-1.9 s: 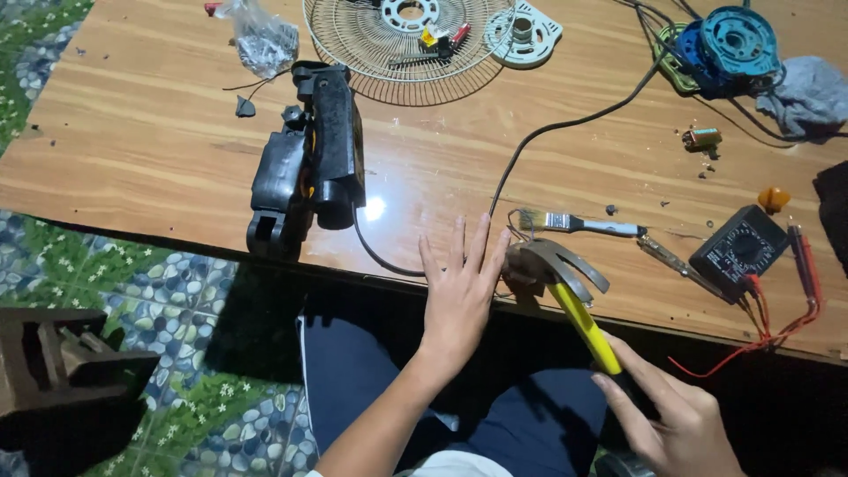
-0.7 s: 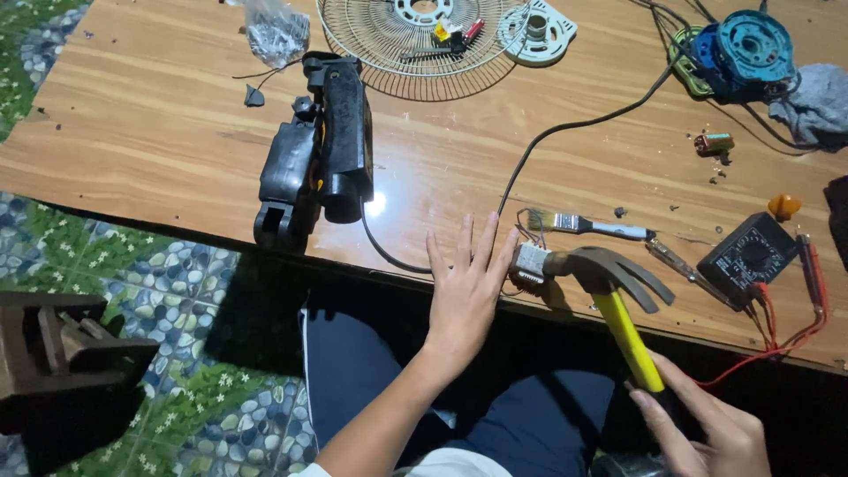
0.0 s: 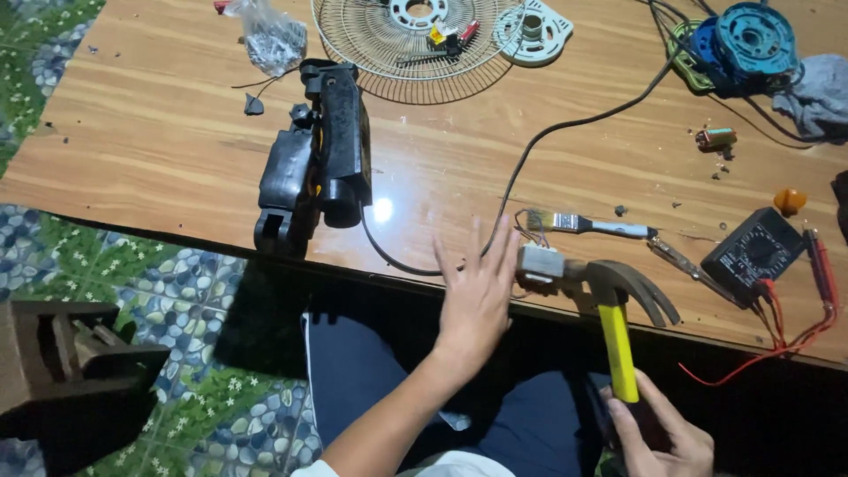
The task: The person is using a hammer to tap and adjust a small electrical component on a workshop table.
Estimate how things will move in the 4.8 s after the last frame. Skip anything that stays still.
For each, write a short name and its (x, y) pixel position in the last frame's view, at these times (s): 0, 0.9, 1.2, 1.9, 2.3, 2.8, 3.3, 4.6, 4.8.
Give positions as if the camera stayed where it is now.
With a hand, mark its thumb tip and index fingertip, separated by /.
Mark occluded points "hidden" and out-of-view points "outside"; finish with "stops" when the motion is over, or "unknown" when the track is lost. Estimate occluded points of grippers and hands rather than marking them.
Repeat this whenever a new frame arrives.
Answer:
yellow-handled claw hammer: (617, 344) (604, 348) (623, 340) (597, 331) (597, 329) (595, 334) (608, 333) (629, 340) (630, 341)
left hand: (504, 317)/(520, 231) (536, 332)/(499, 235) (525, 306)/(503, 236) (517, 335)/(512, 243) (503, 321)/(511, 243) (483, 306)/(512, 244) stops
right hand: (609, 399)/(633, 365) (602, 403)/(620, 362) (618, 398)/(644, 360) (606, 395)/(625, 348) (606, 396)/(625, 344) (610, 393)/(622, 344) (622, 393)/(633, 347) (636, 400)/(651, 350) (639, 398)/(654, 353)

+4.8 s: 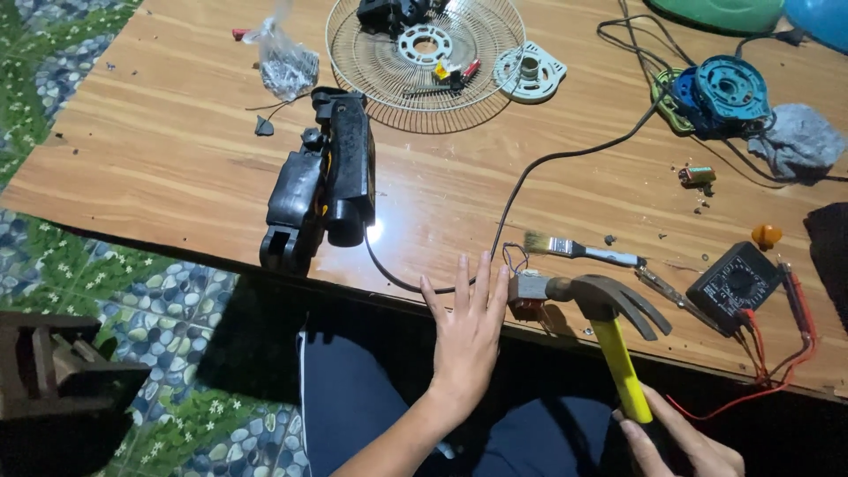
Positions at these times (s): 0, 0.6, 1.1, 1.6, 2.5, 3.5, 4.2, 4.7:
yellow-handled claw hammer: (619, 362) (629, 364) (597, 366) (604, 368) (573, 355) (585, 364) (600, 370) (611, 369)
small gray transformer with wires: (527, 291) (527, 291) (529, 289) (534, 289) (505, 294) (508, 295) (515, 296) (520, 296)
left hand: (477, 323)/(506, 265) (507, 349)/(507, 267) (549, 363)/(513, 284) (574, 388)/(519, 289) (488, 344)/(482, 262) (464, 315)/(492, 266) stops
right hand: (628, 418)/(642, 374) (624, 416)/(645, 386) (592, 422)/(616, 384) (594, 421)/(617, 387) (578, 416)/(593, 371) (594, 422)/(607, 375) (608, 428)/(621, 382) (613, 424)/(630, 384)

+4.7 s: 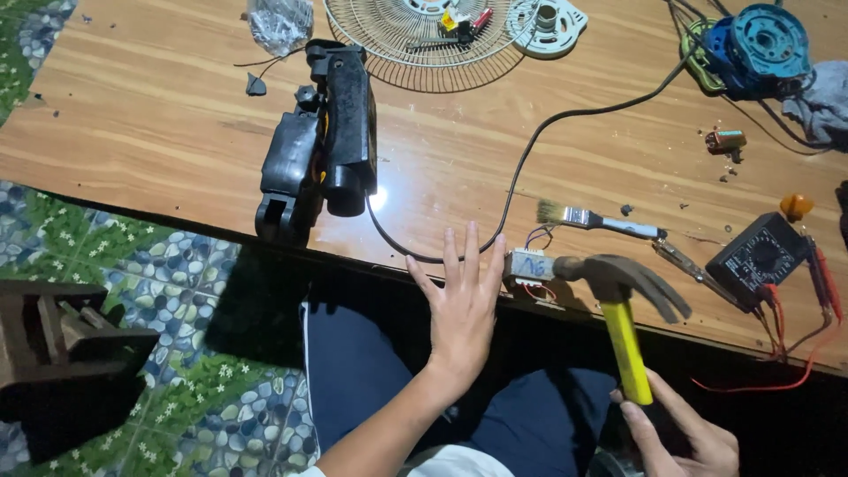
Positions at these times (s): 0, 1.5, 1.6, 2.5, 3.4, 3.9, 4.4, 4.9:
yellow-handled claw hammer: (625, 344) hidden hidden (626, 315) hidden hidden hidden (634, 300)
left hand: (479, 286)/(503, 235) (500, 289)/(492, 245) (504, 285)/(504, 240) (504, 274)/(514, 219) (495, 255)/(507, 220) (504, 254)/(507, 221) (505, 256)/(505, 223) (505, 273)/(506, 225)

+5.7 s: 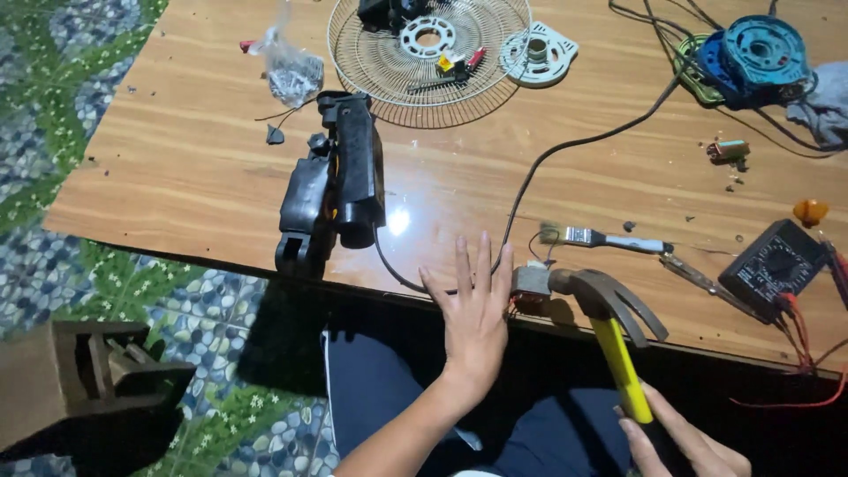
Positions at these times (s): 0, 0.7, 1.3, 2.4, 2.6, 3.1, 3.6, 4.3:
yellow-handled claw hammer: (617, 360) (626, 361) (677, 318) (680, 220) (667, 217) (654, 214) (684, 212) (703, 214)
clear tester screwdriver: (696, 277) (696, 277) hidden hidden hidden hidden hidden (679, 250)
right hand: (624, 421)/(638, 375) (630, 416)/(646, 368) (671, 370)/(699, 340) (681, 266)/(696, 225) (671, 261)/(688, 217) (664, 255)/(679, 216) (686, 237)/(714, 206) (693, 257)/(695, 234)

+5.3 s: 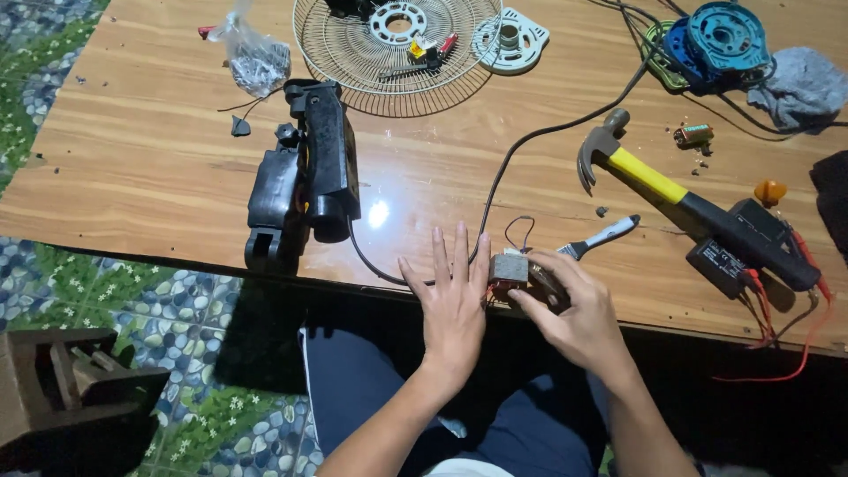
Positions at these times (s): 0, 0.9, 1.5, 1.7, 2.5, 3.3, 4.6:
small gray transformer with wires: (509, 272) (508, 268) (509, 272) (512, 272) (509, 273) (427, 228) (373, 193)
clear tester screwdriver: (546, 282) (544, 283) (631, 271) (619, 264) (629, 255) stops
left hand: (479, 286)/(487, 234) (501, 324)/(481, 245) (533, 311)/(483, 251) (537, 285)/(490, 249) (522, 296)/(488, 251) (452, 238)/(402, 213) (405, 205)/(351, 155)
right hand: (515, 295)/(523, 255) (511, 285)/(516, 256) (634, 257)/(637, 245) (624, 257)/(627, 245) (643, 271)/(650, 258) (643, 281)/(635, 268) (779, 343)/(788, 329)

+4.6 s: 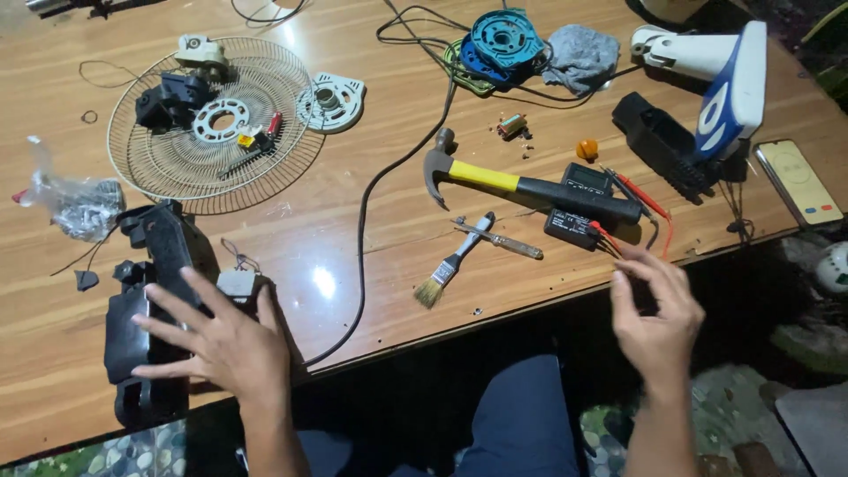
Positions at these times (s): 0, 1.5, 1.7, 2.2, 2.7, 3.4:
white and blue fan base: (722, 82) (722, 82) (725, 78) (757, 54) (783, 47) (337, 241)
left hand: (267, 287)/(185, 266) (398, 408)/(394, 411) (399, 413)/(393, 409) (404, 422)/(392, 429) (403, 406)/(405, 408) (351, 425)/(368, 347)
right hand: (620, 274)/(620, 261) (698, 175)/(730, 166) (711, 129)/(775, 112) (731, 113)/(768, 96) (729, 164)/(815, 137) (469, 314)/(448, 294)

